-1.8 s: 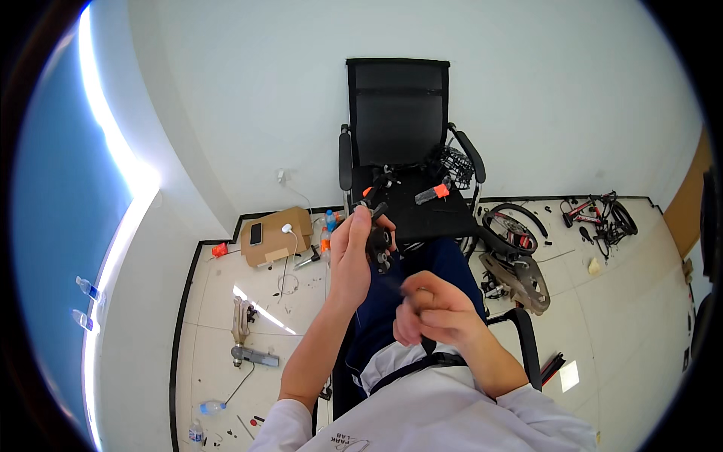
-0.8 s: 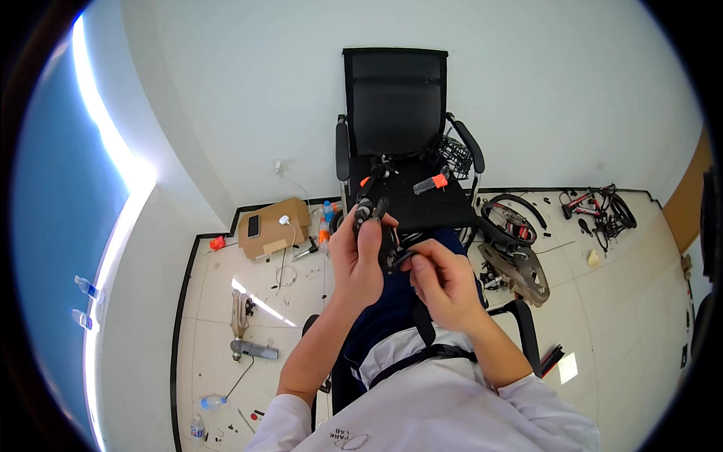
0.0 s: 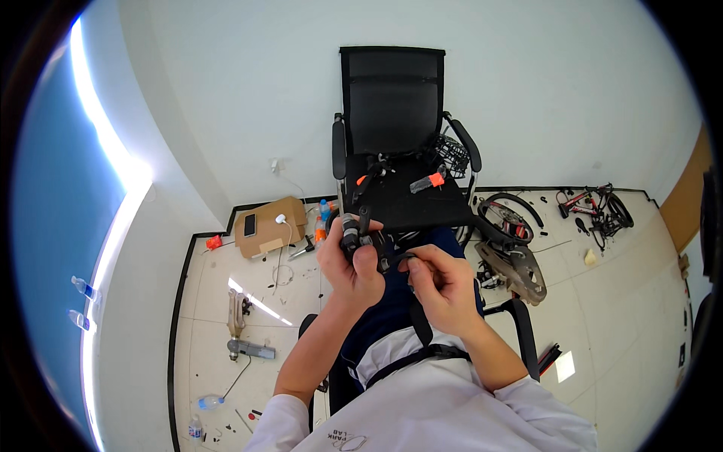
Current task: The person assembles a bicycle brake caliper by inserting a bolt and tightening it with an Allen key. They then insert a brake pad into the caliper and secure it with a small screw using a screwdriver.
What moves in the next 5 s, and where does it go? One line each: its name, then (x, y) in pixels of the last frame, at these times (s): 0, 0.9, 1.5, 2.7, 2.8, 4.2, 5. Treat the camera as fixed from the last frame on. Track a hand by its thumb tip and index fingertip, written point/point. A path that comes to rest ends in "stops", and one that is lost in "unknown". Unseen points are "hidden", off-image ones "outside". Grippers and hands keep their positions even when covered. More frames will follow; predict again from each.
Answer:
black bicycle brake caliper: (364, 236) (384, 255) (391, 244) (407, 252) (408, 251) (401, 231) (410, 228)
long black Allen key: (416, 260) (419, 258) (421, 264) (432, 265) (435, 264) (471, 227) (475, 229)
left hand: (367, 244)/(372, 227) (395, 261)/(375, 236) (368, 208)/(401, 234) (389, 206)/(413, 238) (391, 205)/(416, 240) (414, 265)/(421, 218) (418, 258)/(427, 221)
right hand: (411, 263)/(404, 263) (408, 264)/(398, 273) (421, 267)/(419, 275) (422, 264)/(423, 261) (425, 262)/(425, 260) (516, 203)/(493, 211) (471, 228)/(458, 227)

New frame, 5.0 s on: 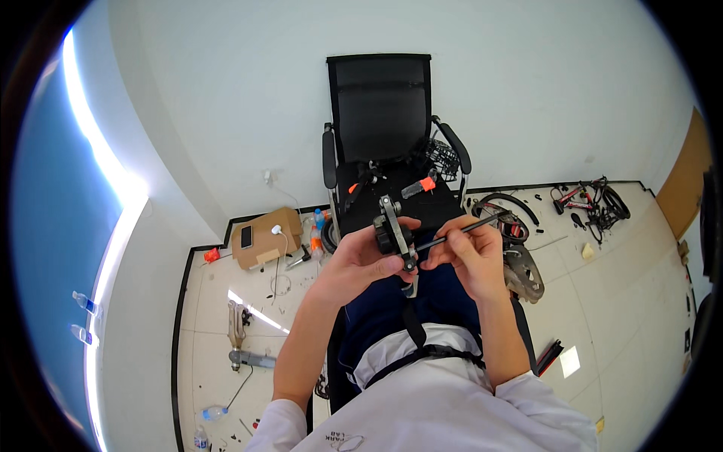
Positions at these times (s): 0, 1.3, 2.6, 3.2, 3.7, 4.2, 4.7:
long black Allen key: (459, 232) (463, 241) (453, 251) (452, 251) (450, 258) (452, 258) (445, 237)
left hand: (402, 263)/(410, 227) (405, 271)/(422, 225) (393, 275)/(415, 220) (383, 267)/(409, 219) (385, 276)/(411, 224) (384, 273)/(412, 224) (387, 266)/(405, 218)
right hand: (454, 231)/(442, 230) (442, 250)/(438, 245) (426, 259)/(423, 257) (418, 256)/(416, 257) (420, 270)/(421, 261) (426, 264)/(424, 267) (428, 251)/(418, 250)

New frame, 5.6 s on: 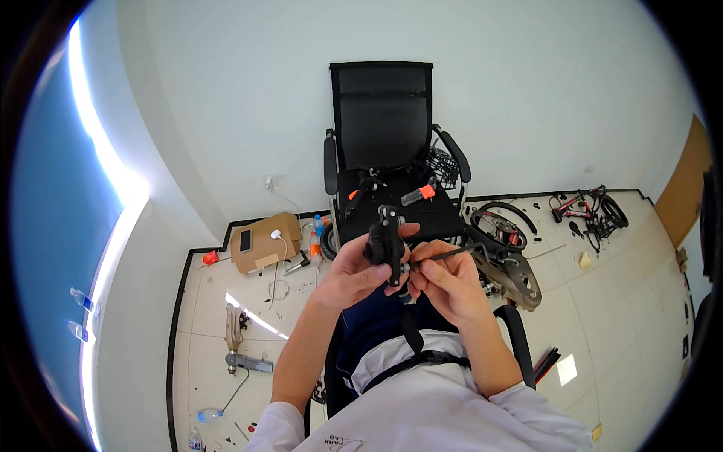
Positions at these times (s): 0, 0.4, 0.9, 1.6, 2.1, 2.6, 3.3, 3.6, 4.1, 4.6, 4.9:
black bicycle brake caliper: (387, 245) (387, 246) (380, 244) (402, 230) (402, 231) (400, 233) (400, 233) (407, 236) (401, 233) (418, 244) (438, 262)
long black Allen key: (445, 254) (446, 258) (441, 262) (462, 261) (470, 267) (471, 272) (471, 280) (475, 274) (472, 268) (473, 268) (490, 279)
left hand: (388, 272)/(410, 227) (388, 269)/(413, 227) (382, 274)/(412, 233) (397, 254)/(394, 206) (399, 266)/(382, 201) (398, 272)/(381, 204) (394, 266)/(387, 206) (400, 269)/(394, 209) (396, 265)/(385, 207) (413, 269)/(408, 222) (438, 288)/(429, 244)
right hand: (428, 262)/(416, 256) (425, 260)/(419, 262) (418, 267)/(414, 264) (426, 259)/(425, 254) (430, 269)/(432, 265) (433, 271)/(435, 265) (428, 271)/(433, 273) (432, 266)/(438, 269) (431, 268)/(433, 263) (440, 267)/(442, 268) (461, 283)/(463, 278)

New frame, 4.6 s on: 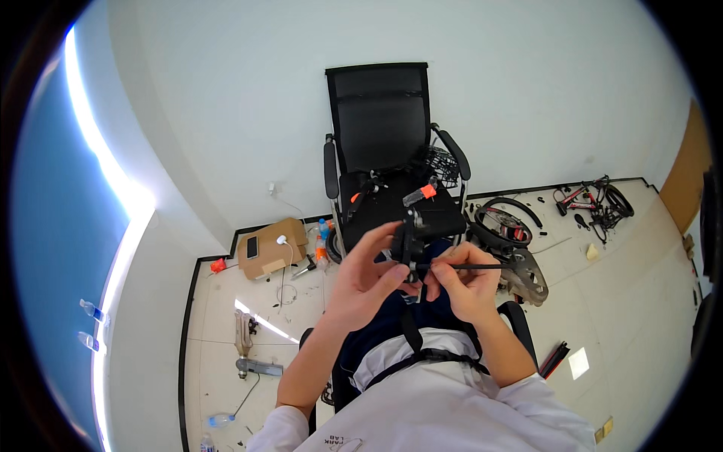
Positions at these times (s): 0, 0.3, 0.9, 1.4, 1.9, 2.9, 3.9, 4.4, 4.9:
black bicycle brake caliper: (409, 245) (432, 262) (434, 279) (430, 266) (428, 268) (418, 264) (425, 261) (428, 264) (430, 265)
long black Allen key: (465, 267) (485, 277) (496, 297) (484, 291) (480, 284) (468, 267) (481, 270) (483, 265) (490, 271)
left hand: (404, 270)/(398, 224) (432, 287)/(423, 245) (436, 316)/(420, 259) (434, 301)/(419, 248) (429, 303)/(419, 254) (425, 278)/(419, 252) (436, 291)/(418, 240) (441, 293)/(416, 243) (431, 299)/(421, 243)
right hand: (432, 267)/(435, 268) (455, 282)/(458, 277) (463, 306)/(470, 303) (468, 295)/(460, 291) (511, 241)/(460, 276) (506, 237)/(488, 247) (472, 278)/(464, 270) (465, 279)/(461, 261) (463, 285)/(462, 278)

